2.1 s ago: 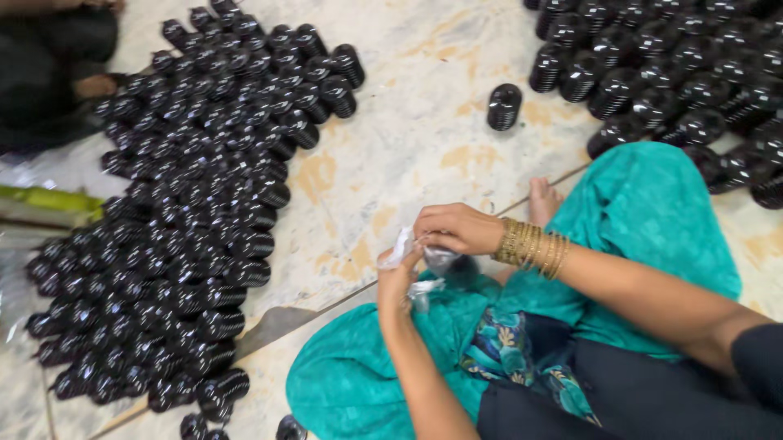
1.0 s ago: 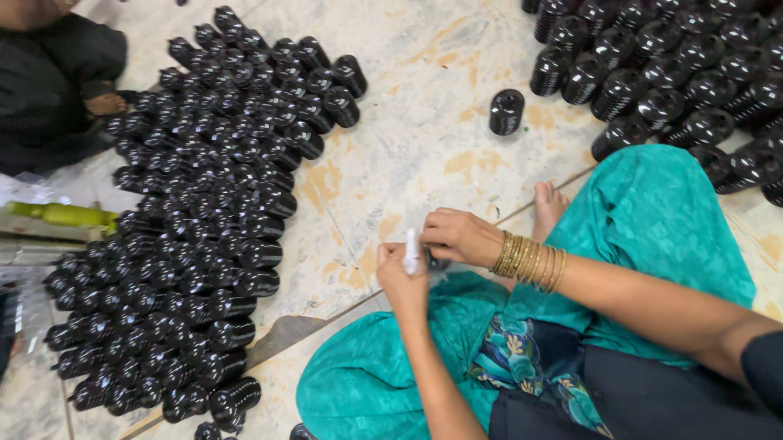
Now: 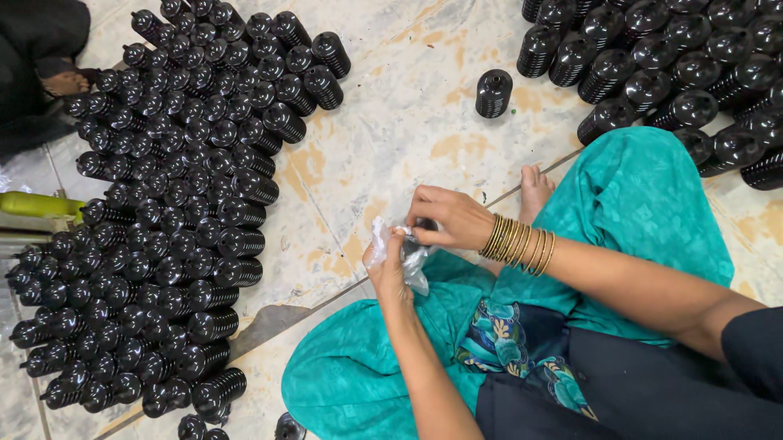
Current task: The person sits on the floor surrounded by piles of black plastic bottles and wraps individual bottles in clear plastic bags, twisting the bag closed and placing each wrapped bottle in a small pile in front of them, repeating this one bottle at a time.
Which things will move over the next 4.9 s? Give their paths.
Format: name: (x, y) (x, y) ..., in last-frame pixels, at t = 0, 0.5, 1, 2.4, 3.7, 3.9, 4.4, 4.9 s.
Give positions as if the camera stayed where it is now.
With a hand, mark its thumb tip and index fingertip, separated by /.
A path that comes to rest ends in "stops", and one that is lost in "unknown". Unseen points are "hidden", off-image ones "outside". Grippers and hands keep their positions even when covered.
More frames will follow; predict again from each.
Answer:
bunch of clear plastic bags: (387, 248) (388, 240) (383, 249) (385, 249) (401, 239) (394, 240) (403, 238) (383, 246)
left hand: (398, 233)/(398, 229) (403, 227)/(402, 230) (398, 229)/(397, 231) (401, 232)/(402, 232) (412, 226)/(409, 227) (407, 225)/(407, 225) (416, 225)/(412, 228) (398, 228)/(396, 232)
right hand: (414, 235)/(416, 225) (416, 234)/(415, 227) (417, 234)/(416, 224) (425, 216)/(425, 214) (420, 217)/(423, 215) (423, 222)/(421, 216) (425, 229)/(435, 222) (436, 208)/(438, 204)

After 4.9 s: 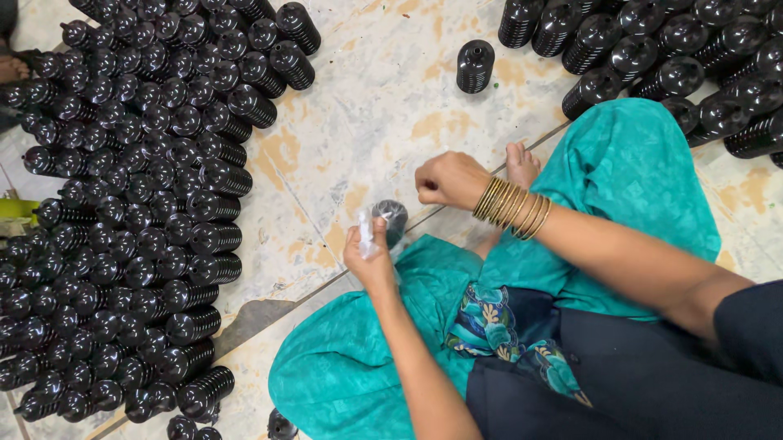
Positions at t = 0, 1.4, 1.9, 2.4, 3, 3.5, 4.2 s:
bunch of clear plastic bags: (367, 238) (379, 236) hidden hidden (374, 234) (361, 237) (345, 235)
black ribbed plastic bottle: (389, 222) (408, 218) (409, 215) (409, 211) (389, 215) (345, 190) (387, 261)
right hand: (421, 195)/(423, 191) (405, 197)/(394, 192) unknown

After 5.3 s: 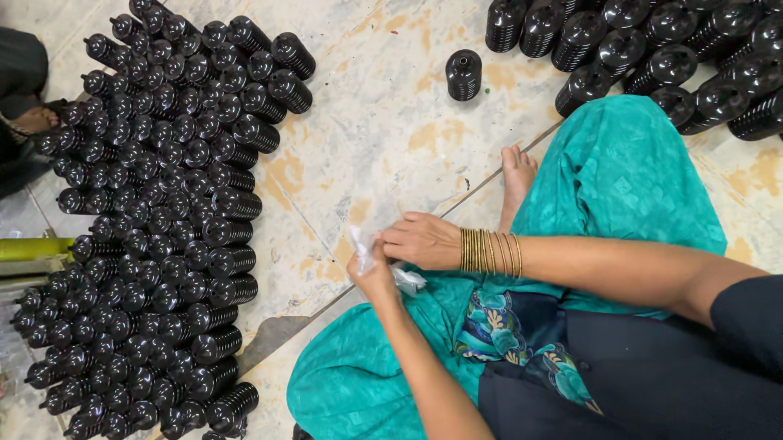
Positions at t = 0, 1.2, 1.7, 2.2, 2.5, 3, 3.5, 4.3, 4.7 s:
bunch of clear plastic bags: (367, 257) (374, 261) (398, 253) (381, 259) (376, 259) (383, 251) (363, 262) (388, 268) (384, 273)
black ribbed plastic bottle: hidden (417, 253) (396, 237) (410, 241) (404, 239) (399, 236) (393, 244) (424, 258) (423, 270)
left hand: (378, 239)/(381, 242) (392, 243)/(392, 243) (392, 250)/(390, 239) (399, 239)/(393, 236) (390, 236)/(387, 237) (390, 231)/(388, 233) (381, 245)/(379, 246) (404, 257)/(403, 253) (401, 263)/(397, 266)
right hand: (399, 253)/(392, 245) (401, 238)/(393, 227) (404, 246)/(397, 235) (404, 236)/(403, 223) (405, 239)/(402, 229) (403, 228)/(404, 223) (411, 250)/(411, 240) (406, 248)/(404, 241) (409, 263)/(397, 254)

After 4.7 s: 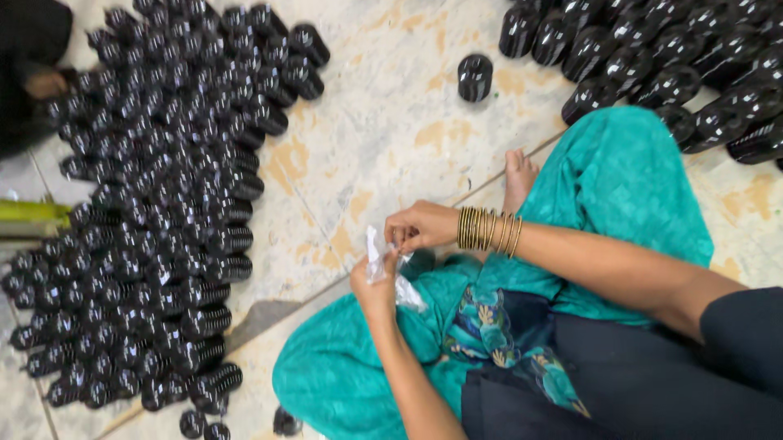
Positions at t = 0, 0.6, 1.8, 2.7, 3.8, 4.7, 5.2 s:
bunch of clear plastic bags: (377, 262) (386, 258) (377, 261) hidden hidden outside outside

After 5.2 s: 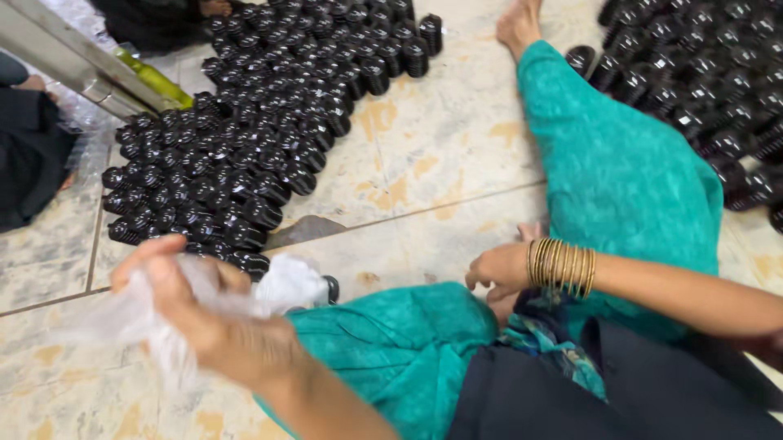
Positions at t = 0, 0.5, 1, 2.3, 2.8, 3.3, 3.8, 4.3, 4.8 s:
bunch of clear plastic bags: (202, 299) (289, 247) (319, 224) (393, 209) (387, 202) (385, 204) stops
black ribbed plastic bottle: (297, 178) (295, 173) (343, 198) (388, 181) stops
left hand: (156, 275)/(173, 263) (269, 245)/(276, 238) (289, 214)/(307, 208) (346, 202)/(350, 192) (367, 189)/(380, 194) (375, 186)/(376, 185) stops
right hand: (491, 299)/(470, 288) (301, 184)/(278, 161) (342, 194)/(324, 188) (387, 186)/(373, 174) (382, 191)/(378, 164) (385, 182)/(382, 175) (383, 178)/(382, 175) (384, 176)/(382, 172) (386, 171)/(385, 170)

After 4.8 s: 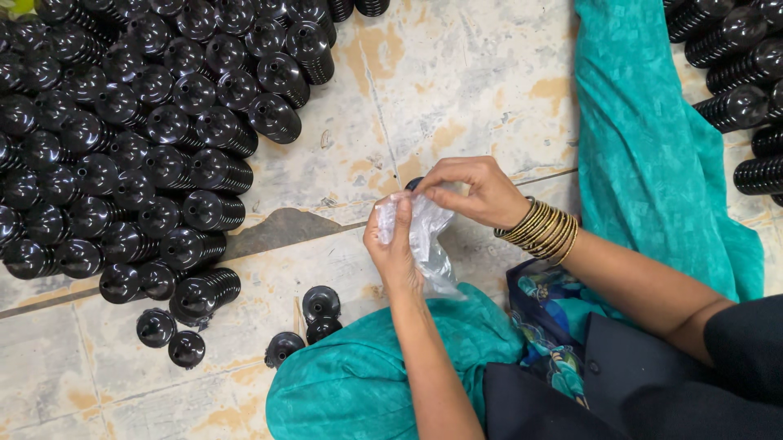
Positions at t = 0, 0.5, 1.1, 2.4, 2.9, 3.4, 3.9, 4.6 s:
bunch of clear plastic bags: (418, 237) (418, 239) (436, 256) (430, 234) (428, 243) (423, 246) (434, 239) (423, 245)
black ribbed plastic bottle: (416, 188) (416, 188) (416, 188) (415, 204) (417, 210) (418, 215) (427, 212) (426, 216)
left hand: (405, 203)/(404, 200) (408, 203)/(406, 203) (408, 209)/(417, 217) (395, 212)/(395, 218) (397, 211)/(393, 219) (393, 206)/(393, 226) (397, 215)/(394, 207) (400, 239)/(386, 230)
right hand: (431, 197)/(425, 192) (433, 201)/(425, 196) (438, 193)/(435, 192) (437, 204)/(410, 186) (432, 207)/(411, 194) (431, 210)/(410, 199) (448, 204)/(426, 191) (441, 214)/(425, 202)

